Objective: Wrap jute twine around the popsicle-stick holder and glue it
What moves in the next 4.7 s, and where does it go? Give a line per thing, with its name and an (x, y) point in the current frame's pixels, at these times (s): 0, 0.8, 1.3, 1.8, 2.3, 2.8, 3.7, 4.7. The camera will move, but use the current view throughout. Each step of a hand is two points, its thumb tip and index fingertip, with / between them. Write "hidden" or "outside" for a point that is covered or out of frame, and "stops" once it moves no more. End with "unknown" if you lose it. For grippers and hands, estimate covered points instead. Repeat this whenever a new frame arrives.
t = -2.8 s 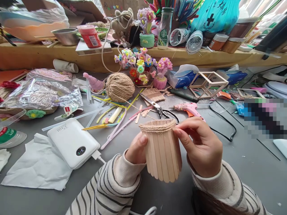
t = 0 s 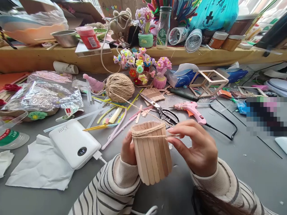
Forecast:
popsicle-stick holder: (152, 153) (154, 150) (155, 144) (156, 145) (155, 147) (154, 148) stops
jute twine strand: (161, 136) (160, 136) (157, 128) (159, 128) (159, 130) (158, 131) stops
left hand: (132, 128)/(155, 124) (142, 127)/(162, 126) (145, 129)/(147, 118) (158, 136)/(145, 118) (156, 136)/(147, 119) (156, 135)/(148, 120) stops
right hand: (171, 137)/(170, 133) (165, 140)/(165, 135) (168, 133)/(165, 130) (170, 131)/(167, 129) (169, 133)/(167, 133) (170, 134)/(163, 125) (170, 135)/(161, 127) (169, 136)/(162, 130)

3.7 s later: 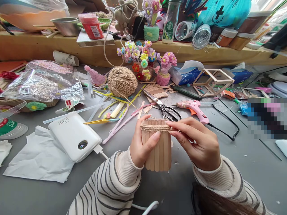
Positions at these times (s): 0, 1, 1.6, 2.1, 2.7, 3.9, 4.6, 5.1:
left hand: (159, 131)/(151, 117) (159, 132)/(152, 117) (159, 133)/(151, 118) (160, 133)/(151, 118) (160, 133)/(150, 117) (162, 135)/(149, 117) (156, 133)/(152, 119) (153, 135)/(154, 119)
right hand: (175, 132)/(166, 123) (173, 133)/(167, 126) (173, 133)/(168, 126) (173, 134)/(168, 127) (170, 136)/(168, 126) (169, 136)/(169, 128) (174, 132)/(176, 134) (173, 133)/(175, 136)

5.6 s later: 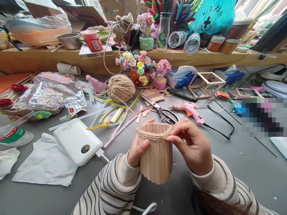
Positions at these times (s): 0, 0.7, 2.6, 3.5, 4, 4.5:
popsicle-stick holder: (156, 153) (154, 155) hidden (149, 133) (151, 135) (151, 138)
jute twine strand: (161, 137) (162, 133) (166, 130) (158, 132) (159, 132) (160, 135)
left hand: (148, 140)/(153, 120) (140, 135)/(157, 128) unknown
right hand: (168, 136)/(173, 139) (172, 132)/(175, 134) (175, 131)/(169, 127) (165, 135)/(164, 132) (163, 134)/(165, 135) (168, 133)/(169, 135)

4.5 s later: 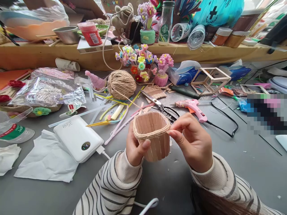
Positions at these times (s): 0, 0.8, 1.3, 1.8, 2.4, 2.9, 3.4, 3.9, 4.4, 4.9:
popsicle-stick holder: (152, 136) (155, 141) (154, 144) (152, 146) (151, 154) (151, 152) (153, 150) (150, 139) (151, 135) (153, 125)
jute twine strand: (161, 132) (161, 126) (160, 131) (160, 133) (160, 133) (160, 131) (161, 129) (157, 124) (160, 129) (161, 122)
left hand: (148, 141)/(146, 113) (145, 131)/(151, 120) (142, 134)/(156, 122) (132, 134)/(155, 125) (128, 127)/(148, 123) (133, 126)/(152, 122) (133, 129)/(155, 126) (138, 132)/(147, 112) (152, 143)/(144, 113) (158, 132)/(145, 111)
right hand: (170, 130)/(172, 132) (169, 127)/(172, 131) (169, 130)/(173, 133) (172, 131)/(173, 132) (172, 135)/(172, 136) (171, 135)/(170, 131) (174, 131)/(172, 130) (171, 121)/(169, 123) (172, 119)/(169, 122) (170, 115)/(167, 116)

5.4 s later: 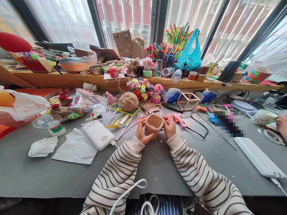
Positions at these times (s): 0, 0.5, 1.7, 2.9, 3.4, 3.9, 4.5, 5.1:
popsicle-stick holder: (153, 125) (154, 126) (154, 126) (151, 129) (150, 130) (145, 127) stops
jute twine strand: (157, 128) (158, 129) (158, 128) (155, 121) (154, 121) (149, 126) (147, 123) (146, 122)
pink hot glue gun: (178, 119) (178, 119) (178, 119) (178, 119) (178, 119) (178, 119) (177, 116) (178, 111)
left hand: (157, 133)/(148, 119) (157, 133)/(146, 114) (158, 133)/(149, 116) (154, 130)/(146, 117) (146, 126)/(144, 119) (147, 127)/(138, 116) (146, 126)/(138, 116) (144, 125)/(139, 118)
right hand: (163, 118)/(161, 119) (162, 118)/(161, 119) (163, 118)/(161, 119) (160, 125)/(161, 121) (156, 128)/(156, 129) (167, 123)/(165, 126) (172, 118)/(180, 117) (173, 115)/(180, 116)

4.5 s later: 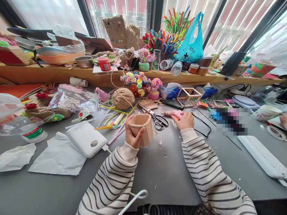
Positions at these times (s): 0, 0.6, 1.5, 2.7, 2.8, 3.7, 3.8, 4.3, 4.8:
popsicle-stick holder: (141, 130) (142, 130) (142, 130) (142, 124) (141, 124) (144, 127) stops
jute twine strand: (144, 124) (143, 123) (143, 121) (143, 117) (141, 118) (143, 122) stops
pink hot glue gun: (177, 114) (178, 109) (171, 115) (164, 122) (163, 122) (172, 116) stops
left hand: (143, 128)/(134, 116) (140, 127)/(135, 118) (139, 123)/(134, 118) (142, 117)/(133, 112) (140, 118)/(130, 111) (136, 125)/(133, 114) stops
right hand: (172, 116)/(180, 115) (174, 113)/(180, 114) (166, 120)/(171, 121) (161, 121)/(160, 123) (161, 122)/(159, 124) (166, 121)/(174, 121) (166, 121)/(174, 122) (165, 121)/(174, 123) (166, 121)/(174, 120)

